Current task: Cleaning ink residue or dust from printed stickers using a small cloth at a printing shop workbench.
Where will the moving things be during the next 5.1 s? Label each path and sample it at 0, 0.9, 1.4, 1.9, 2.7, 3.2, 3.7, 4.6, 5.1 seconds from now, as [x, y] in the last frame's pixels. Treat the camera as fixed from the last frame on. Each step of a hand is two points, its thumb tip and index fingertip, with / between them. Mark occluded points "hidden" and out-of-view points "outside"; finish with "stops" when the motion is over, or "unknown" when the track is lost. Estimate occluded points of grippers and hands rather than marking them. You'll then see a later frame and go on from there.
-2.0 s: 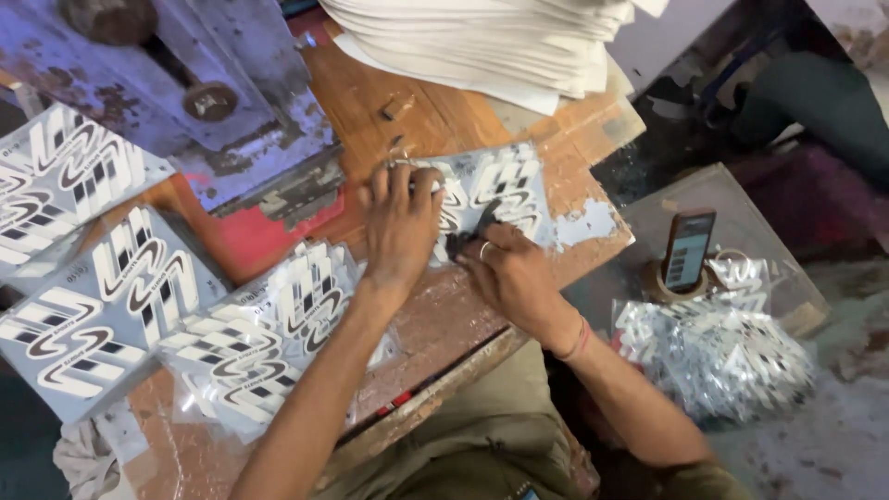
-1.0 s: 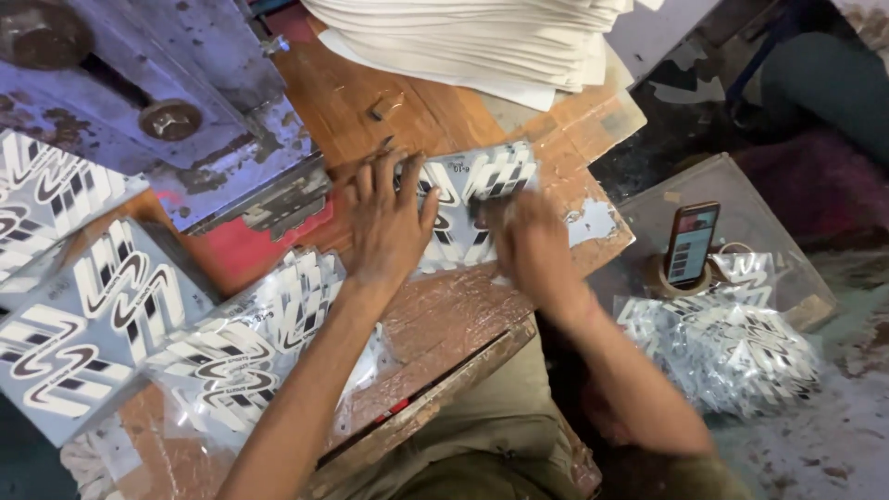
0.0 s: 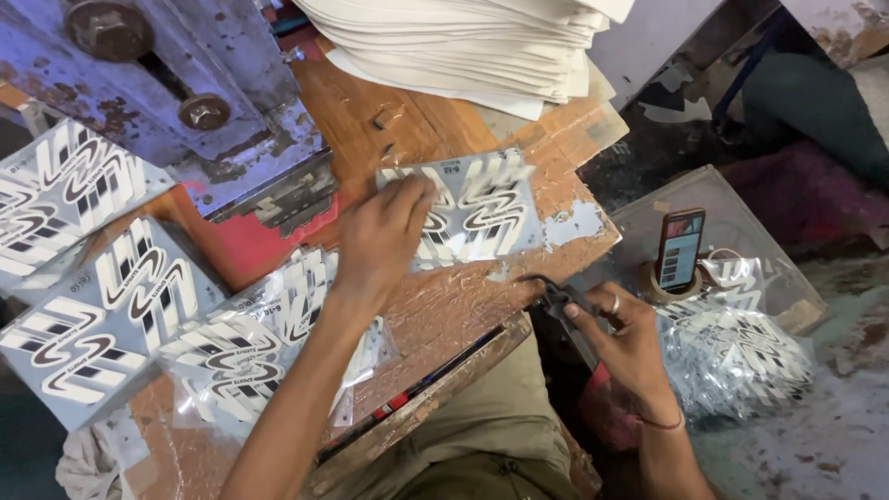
small black cloth: [556, 299] [467, 214] [460, 275] [536, 258] [459, 203] [560, 282] [508, 214] [545, 279] [509, 202]
clear printed sticker sheet: hidden [456, 200] [456, 200] [282, 331] hidden hidden hidden hidden hidden
clear printed sticker sheet: hidden hidden hidden [450, 202] [450, 202] [305, 332] hidden hidden hidden
clear printed sticker sheet: hidden hidden hidden hidden hidden [456, 195] [456, 195] [386, 239] hidden
left hand: [428, 198]/[422, 187] [431, 185]/[413, 154] [425, 192]/[410, 171] [325, 310]/[291, 268] [431, 195]/[419, 151] [275, 321]/[268, 294] [431, 181]/[406, 147] [358, 245]/[363, 207] [434, 201]/[408, 149]
right hand: [570, 310]/[575, 307] [470, 237]/[465, 226] [479, 282]/[478, 282] [541, 251]/[547, 239] [462, 201]/[465, 208] [565, 288]/[570, 282] [512, 222]/[516, 220] [550, 296]/[555, 286] [515, 213]/[518, 205]

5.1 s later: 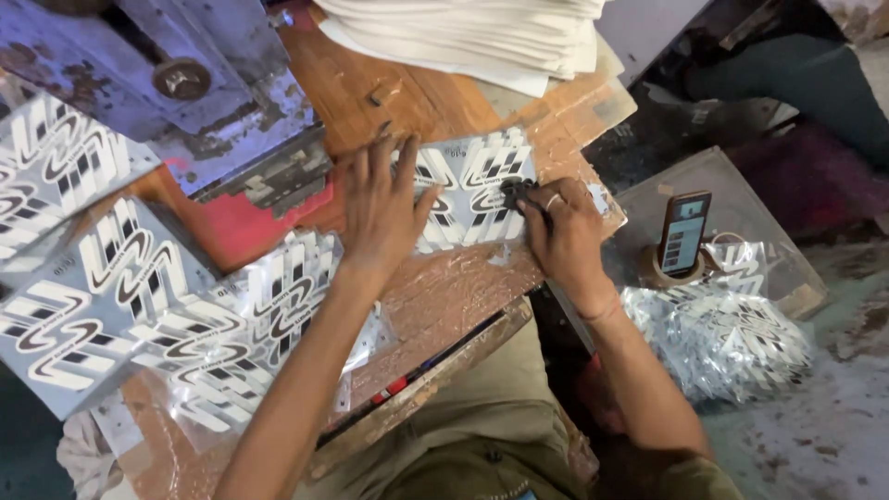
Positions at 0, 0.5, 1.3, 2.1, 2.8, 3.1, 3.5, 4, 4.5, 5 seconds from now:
small black cloth: [518, 192] [486, 142] [534, 208] [469, 214] [563, 287] [543, 253] [510, 218] [508, 210] [516, 213] [463, 190]
clear printed sticker sheet: hidden hidden [456, 189] [456, 189] [411, 266] [284, 318] hidden hidden hidden hidden
left hand: [441, 188]/[416, 134] [442, 171]/[427, 141] [397, 241]/[362, 180] [442, 177]/[430, 136] [372, 259]/[369, 232] [279, 300]/[258, 257] [440, 184]/[418, 143] [435, 182]/[416, 152] [445, 176]/[427, 151] [443, 184]/[430, 161]
right hand: [524, 203]/[527, 196] [487, 155]/[494, 157] [540, 208]/[545, 198] [475, 229]/[476, 225] [575, 295]/[582, 286] [553, 257]/[558, 249] [507, 229]/[509, 225] [517, 223]/[514, 210] [512, 230]/[512, 222] [463, 197]/[464, 190]

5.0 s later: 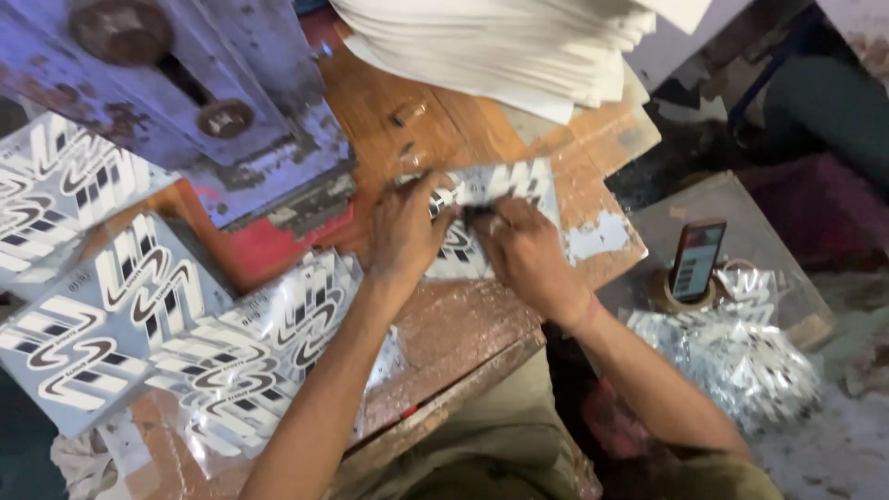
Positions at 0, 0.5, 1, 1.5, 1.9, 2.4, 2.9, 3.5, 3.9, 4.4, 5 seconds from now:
small black cloth: [479, 217] [581, 192] [534, 201] [486, 171] [499, 305] [555, 233] [491, 200] [541, 315] [548, 235] [499, 186] [566, 303]
clear printed sticker sheet: [475, 219] [415, 286] hidden hidden hidden hidden hidden hidden hidden hidden hidden
clear printed sticker sheet: hidden hidden hidden hidden hidden [473, 218] [473, 218] [476, 238] hidden hidden hidden
clear printed sticker sheet: hidden hidden hidden hidden hidden hidden hidden hidden [471, 224] [471, 224] [289, 355]
left hand: [458, 209]/[447, 186] [390, 287]/[371, 258] [463, 214]/[428, 151] [461, 223]/[437, 172] [459, 224]/[451, 177] [403, 286]/[372, 221] [458, 222]/[437, 173] [427, 251]/[414, 213] [420, 267]/[395, 201] [464, 231]/[440, 175] [265, 370]/[233, 339]
right hand: [480, 224]/[480, 217] [580, 189]/[584, 185] [540, 207]/[543, 199] [489, 179]/[495, 177] [503, 315]/[497, 302] [562, 239]/[571, 228] [502, 208]/[501, 209] [550, 322]/[547, 311] [547, 241]/[554, 232] [504, 192]/[511, 193] [571, 308]/[575, 298]

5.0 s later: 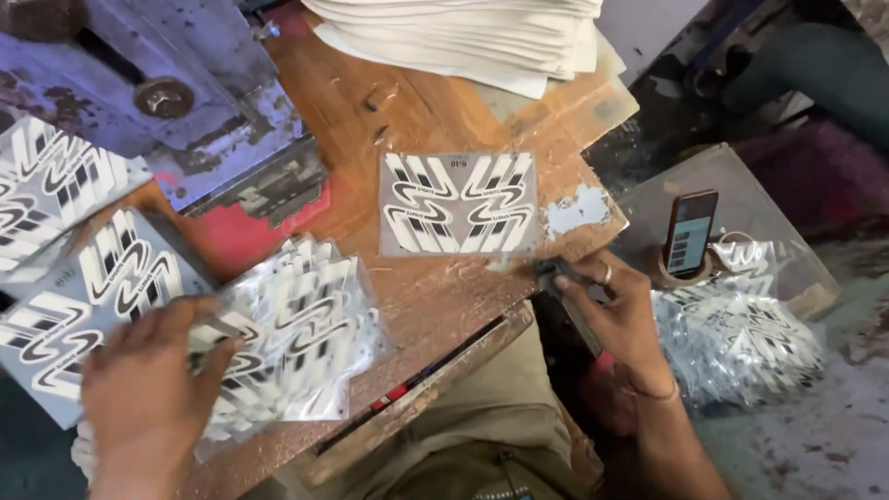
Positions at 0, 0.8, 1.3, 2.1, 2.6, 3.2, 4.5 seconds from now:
small black cloth: [553, 274] [492, 139] [564, 219] [493, 183] [531, 238] [457, 311] [540, 158]
bundle of clear glossy sticker sheets: [278, 333] [278, 333] [278, 333] [278, 333] [278, 333] [278, 333] [134, 409]
left hand: [247, 349]/[214, 319] [442, 198]/[422, 124] [428, 194]/[434, 143] [459, 189]/[464, 139] [462, 194]/[457, 127] [461, 187]/[456, 134] [251, 348]/[158, 353]
right hand: [558, 279]/[562, 268] [498, 146]/[507, 148] [566, 224]/[573, 219] [496, 197]/[494, 187] [531, 247]/[533, 239] [462, 328]/[455, 321] [295, 340]/[330, 253]

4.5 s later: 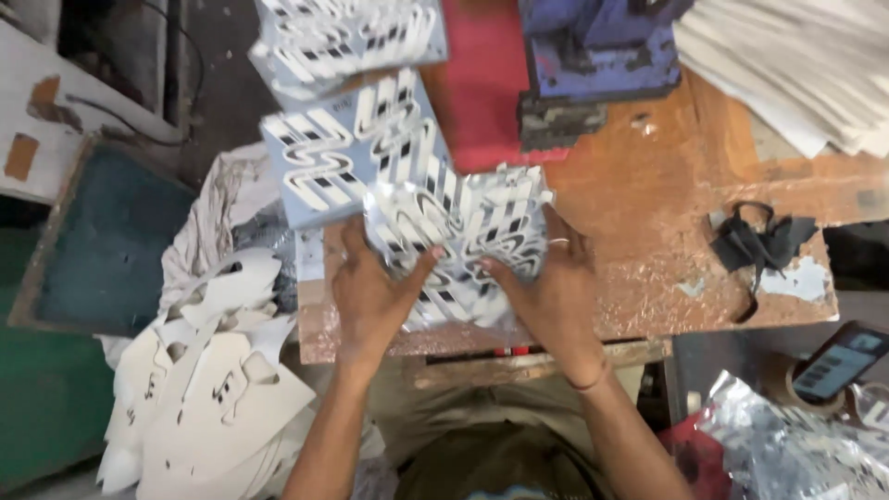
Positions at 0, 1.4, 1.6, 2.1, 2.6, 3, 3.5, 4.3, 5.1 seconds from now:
thick uneven stack of sticker sheets: [354, 33] [354, 33] [354, 33] [354, 33] [354, 33] [349, 30] [356, 35] outside [335, 25]
bundle of clear glossy sticker sheets: [461, 247] [471, 263] [488, 246] [365, 166] [337, 14] hidden hidden hidden hidden
left hand: [438, 252]/[359, 214] [427, 299]/[376, 228] [461, 274]/[418, 239] [323, 164]/[300, 143] [236, 24]/[210, 20] [300, 15]/[268, 47] [298, 1]/[304, 18] outside [296, 23]/[277, 38]
right hand: [478, 267]/[548, 209] [521, 301]/[542, 231] [510, 284]/[533, 238] [392, 129]/[427, 94] [395, 74]/[436, 34] [378, 15]/[436, 21] [387, 15]/[438, 12] outside outside

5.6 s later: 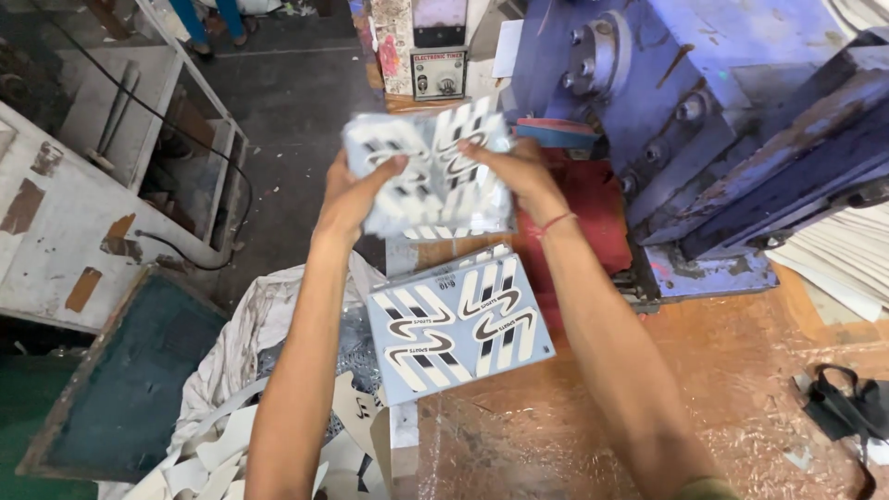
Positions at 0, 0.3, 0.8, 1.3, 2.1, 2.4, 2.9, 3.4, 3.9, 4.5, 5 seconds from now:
neat stack of blue sticker sheets: [461, 325] [461, 325] [461, 325] [461, 325] [461, 325] [461, 325] [461, 325] [471, 337] [482, 351] [474, 222] [591, 238]
thick uneven stack of sticker sheets: [431, 174] [468, 175] [456, 180] [450, 186] [451, 208] [443, 209] [444, 218] [548, 351] [715, 474] [708, 480] [710, 469]
left hand: [403, 160]/[380, 135] [448, 160]/[414, 151] [423, 174]/[418, 173] [421, 219]/[394, 178] [432, 229]/[394, 185] [424, 250]/[374, 189] [425, 244]/[391, 191] [474, 342]/[461, 298] [475, 415]/[438, 350] [468, 275]/[434, 218] [609, 389]/[556, 307]
right hand: [460, 151]/[474, 149] [492, 154]/[536, 133] [482, 164]/[503, 144] [488, 195]/[514, 138] [481, 228]/[496, 177] [480, 239]/[505, 163] [475, 231]/[482, 193] [617, 363]/[631, 286] [778, 464]/[775, 460] [770, 462]/[763, 454] [789, 459]/[799, 423]

